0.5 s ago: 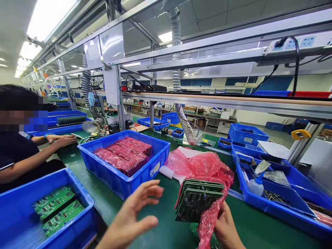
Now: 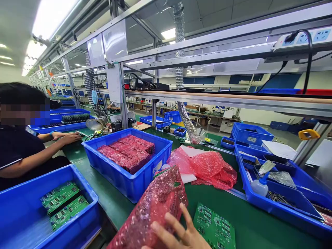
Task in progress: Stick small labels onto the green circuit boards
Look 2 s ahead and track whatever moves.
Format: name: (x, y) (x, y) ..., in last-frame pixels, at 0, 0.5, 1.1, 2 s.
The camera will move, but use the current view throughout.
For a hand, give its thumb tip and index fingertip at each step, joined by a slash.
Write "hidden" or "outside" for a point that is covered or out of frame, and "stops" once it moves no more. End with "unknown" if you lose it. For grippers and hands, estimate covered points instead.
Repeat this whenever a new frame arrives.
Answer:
pink bubble wrap bag: (156, 207) (188, 174) (189, 165) (194, 159)
stack of green circuit boards: (177, 197) (155, 195) (181, 192) (275, 191)
right hand: (163, 242)/(157, 240) (198, 177)/(202, 176) (188, 198)/(187, 183) (283, 192)/(281, 188)

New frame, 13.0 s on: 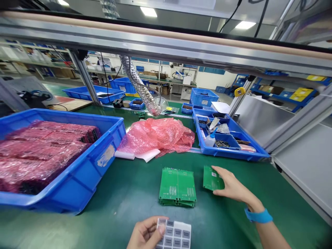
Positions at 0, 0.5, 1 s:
sheet of small labels: hidden outside (172, 242)
green circuit board: (217, 180) (221, 191) (221, 191)
right hand: (215, 190)/(210, 166) (173, 229)/(168, 231) (176, 185)/(177, 190)

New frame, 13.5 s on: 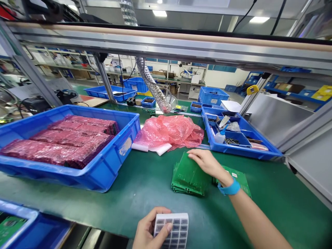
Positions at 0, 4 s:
green circuit board: (192, 171) (231, 176)
right hand: (189, 154)/(185, 156) (193, 166)/(192, 163)

